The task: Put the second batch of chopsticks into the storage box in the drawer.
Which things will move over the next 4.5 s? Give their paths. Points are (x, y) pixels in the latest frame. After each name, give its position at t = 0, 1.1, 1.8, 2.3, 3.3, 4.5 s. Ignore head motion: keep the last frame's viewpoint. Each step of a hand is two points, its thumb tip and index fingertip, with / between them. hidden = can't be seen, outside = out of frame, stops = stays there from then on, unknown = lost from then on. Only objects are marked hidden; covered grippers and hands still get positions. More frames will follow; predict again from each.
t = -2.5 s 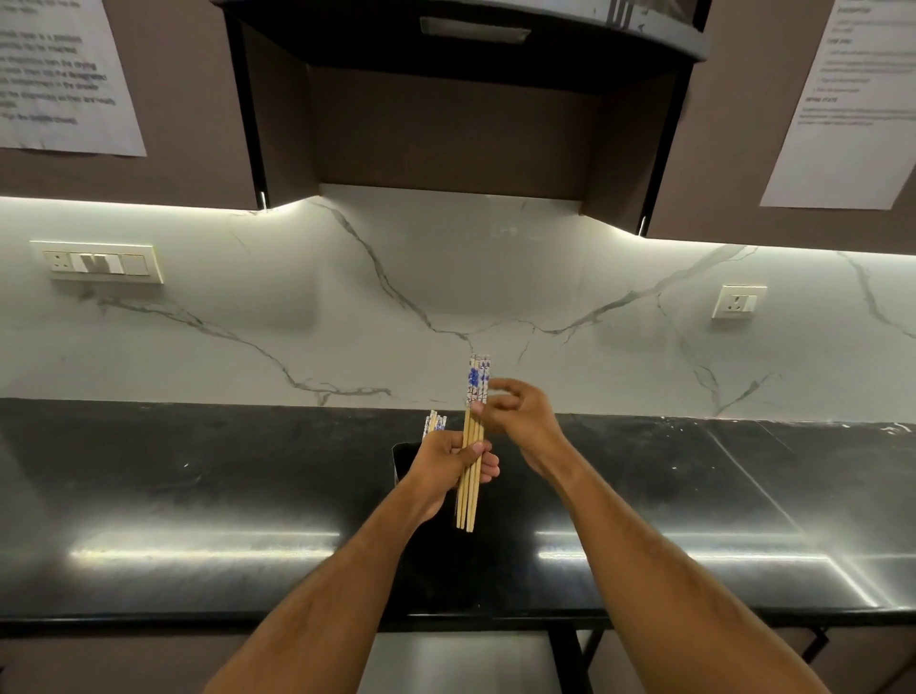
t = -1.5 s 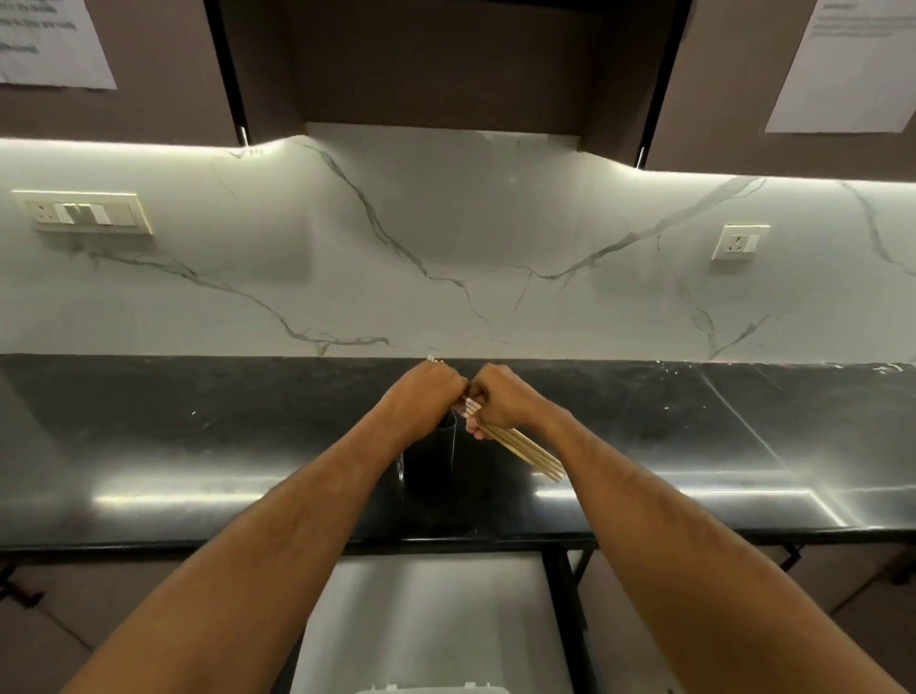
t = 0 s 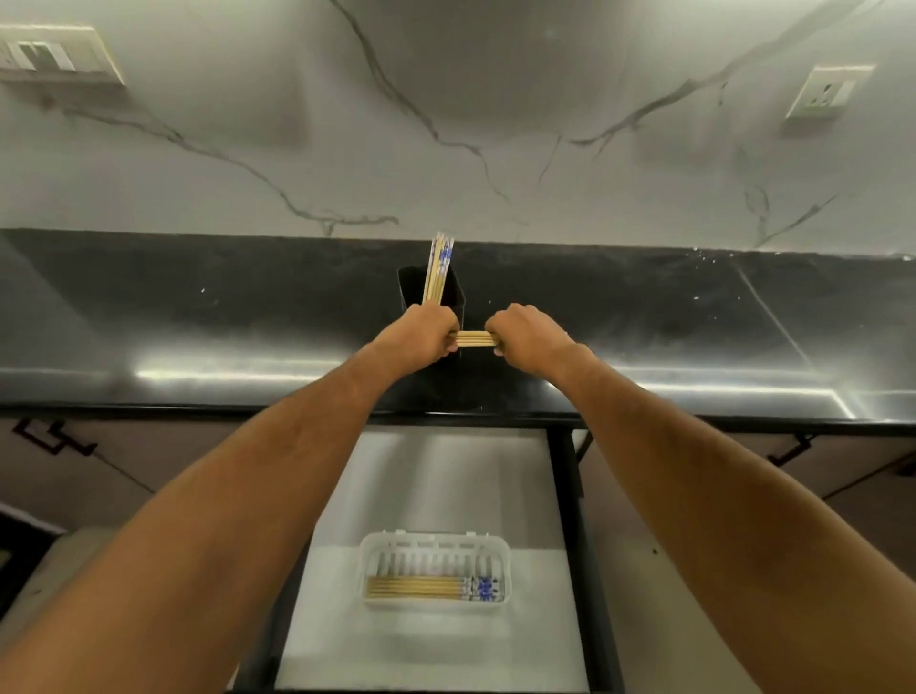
bundle of wooden chopsticks with blue-white tops: (475, 339) (442, 545) (434, 568) (435, 563) hidden hidden
white plastic storage box: (434, 571) (434, 571) (434, 571) (434, 571) (429, 558) (421, 554)
left hand: (453, 343)/(449, 350) (409, 544)/(414, 548) (407, 562)/(413, 560) (414, 563)/(411, 533) (355, 533)/(367, 548) (357, 525)/(370, 543)
right hand: (499, 348)/(496, 346) (465, 551)/(463, 553) (466, 566)/(456, 565) (462, 575)/(460, 553) (523, 531)/(512, 551) (506, 520)/(501, 545)

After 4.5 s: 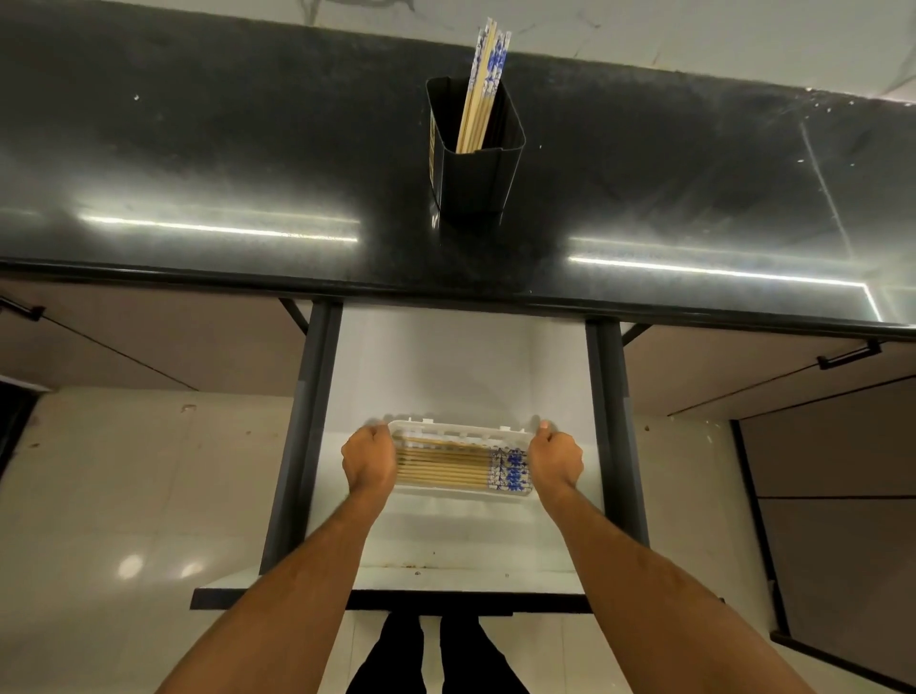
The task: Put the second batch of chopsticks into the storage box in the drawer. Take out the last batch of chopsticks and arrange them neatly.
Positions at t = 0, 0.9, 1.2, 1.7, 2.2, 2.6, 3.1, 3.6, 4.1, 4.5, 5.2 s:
bundle of wooden chopsticks with blue-white tops: (475, 112) (475, 112) (475, 112) (482, 117) (480, 127) (479, 139) (475, 149) (486, 128) (503, 78) (503, 101) (455, 121)
pair of wooden chopsticks: hidden hidden hidden hidden hidden hidden (489, 117) (501, 96) (532, 46) (540, 71) outside
white plastic storage box: (461, 459) (469, 433) hidden hidden hidden hidden hidden hidden hidden hidden hidden
left hand: (379, 419)/(394, 436) (470, 71)/(458, 47) (484, 10)/(475, 4) (479, 38)/(485, 45) (476, 48)/(492, 54) (464, 57)/(480, 55) (471, 64)/(473, 50) (488, 34)/(488, 32) (530, 8)/(548, 28) (542, 29)/(556, 50) (466, 44)/(488, 65)
right hand: (545, 419)/(536, 442) (541, 73)/(550, 59) (525, 25)/(534, 22) (497, 48)/(485, 59) (495, 51)/(486, 57) (480, 57)/(486, 58) (483, 89)/(481, 81) (499, 39)/(505, 31) outside outside outside

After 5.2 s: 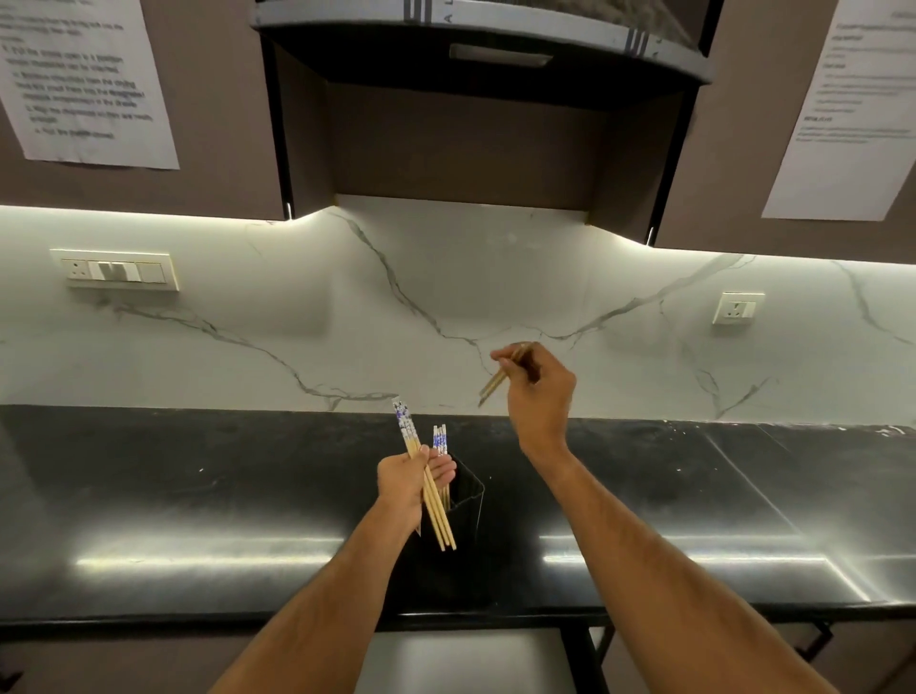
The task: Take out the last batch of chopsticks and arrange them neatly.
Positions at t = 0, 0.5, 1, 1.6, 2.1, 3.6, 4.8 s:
bundle of wooden chopsticks with blue-white tops: (425, 477) (440, 439) (433, 442) (457, 433) (479, 478) (491, 499) (493, 502)
pair of wooden chopsticks: (504, 372) (449, 462) hidden hidden hidden hidden hidden
left hand: (428, 452)/(441, 459) (443, 426)/(459, 420) (426, 417)/(440, 417) (461, 425)/(472, 421) (488, 466)/(499, 470) (501, 493)/(511, 494) (481, 512)/(480, 517)
right hand: (507, 364)/(500, 353) (456, 485)/(429, 449) (500, 469)/(484, 431) (519, 462)/(465, 464) (483, 416)/(490, 401) (501, 442)/(510, 409) (510, 505)/(502, 491)

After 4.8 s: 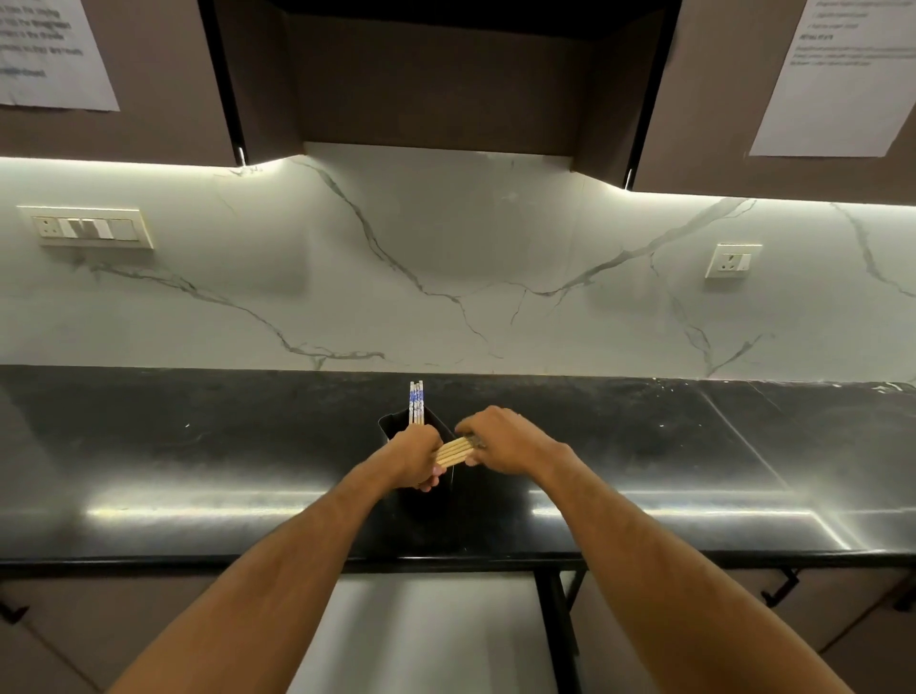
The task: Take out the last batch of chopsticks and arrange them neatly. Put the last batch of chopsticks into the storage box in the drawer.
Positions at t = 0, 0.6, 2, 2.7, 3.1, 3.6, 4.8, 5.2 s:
bundle of wooden chopsticks with blue-white tops: (454, 452) (440, 514) outside outside outside hidden hidden hidden
left hand: (442, 462)/(442, 466) (419, 520)/(423, 514) outside outside outside outside/(368, 685) outside outside
right hand: (468, 455)/(462, 442) (457, 513)/(450, 507) outside outside outside outside outside outside

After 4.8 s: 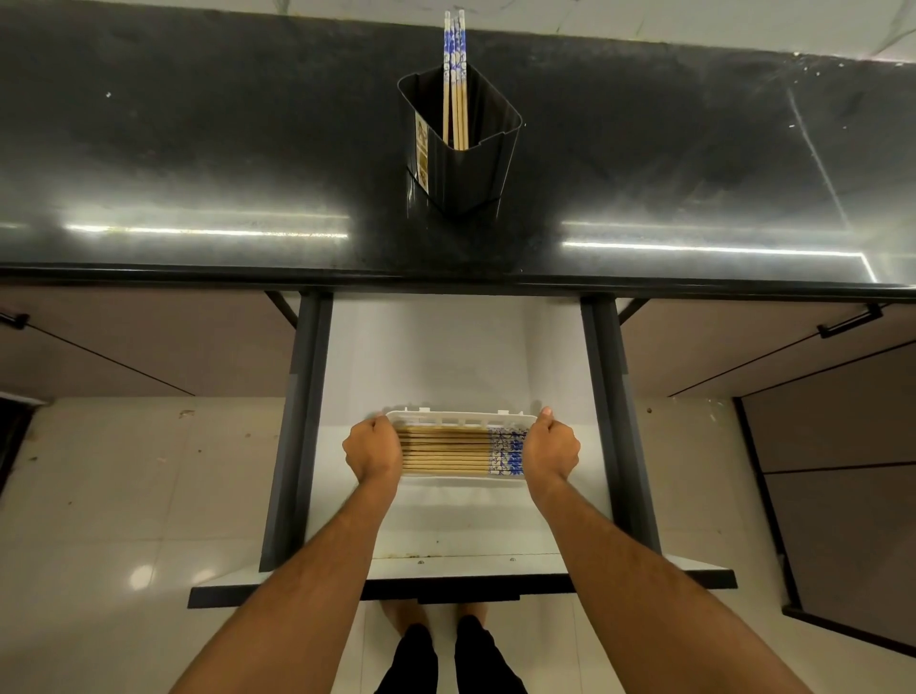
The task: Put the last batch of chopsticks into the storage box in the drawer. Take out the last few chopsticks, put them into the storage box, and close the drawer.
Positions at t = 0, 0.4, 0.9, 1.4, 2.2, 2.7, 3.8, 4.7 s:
bundle of wooden chopsticks with blue-white tops: (455, 103) (455, 103) (455, 103) (455, 103) (455, 103) (455, 103) (458, 99) outside
left hand: (375, 412)/(392, 421) (374, 415)/(390, 425) (378, 410)/(393, 422) (424, 349)/(406, 326) (479, 32)/outside outside (451, 57)/(456, 68) outside
right hand: (552, 409)/(533, 430) (543, 412)/(532, 427) (541, 408)/(531, 427) (513, 357)/(542, 330) (553, 60)/outside outside (439, 46)/(452, 30) outside

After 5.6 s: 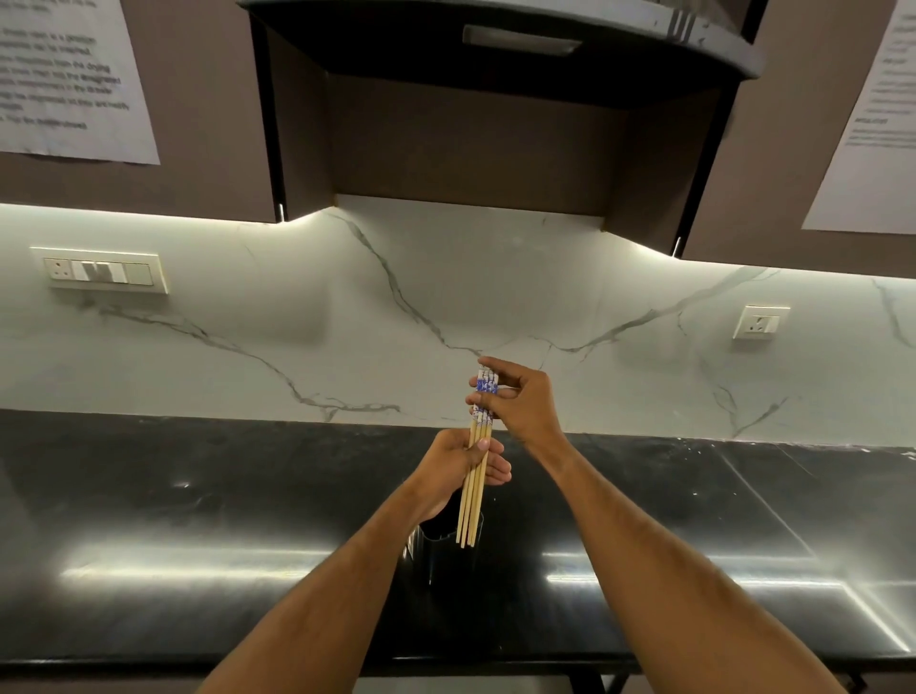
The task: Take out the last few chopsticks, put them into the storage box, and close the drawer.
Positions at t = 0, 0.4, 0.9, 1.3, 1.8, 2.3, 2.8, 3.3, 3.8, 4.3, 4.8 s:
bundle of wooden chopsticks with blue-white tops: (477, 456) (471, 465) (466, 469) (466, 466) (465, 457) (451, 524) (484, 579) outside outside outside outside
left hand: (483, 439)/(499, 453) (481, 446)/(496, 454) (476, 446)/(491, 458) (475, 464)/(487, 472) (454, 483)/(454, 482) (432, 532)/(437, 529) (455, 583)/(461, 581) outside outside outside outside
right hand: (476, 397)/(484, 360) (476, 404)/(484, 375) (469, 407)/(478, 378) (474, 404)/(489, 368) (490, 422)/(519, 387) (471, 524)/(472, 525) (519, 582)/(511, 581) outside outside outside outside

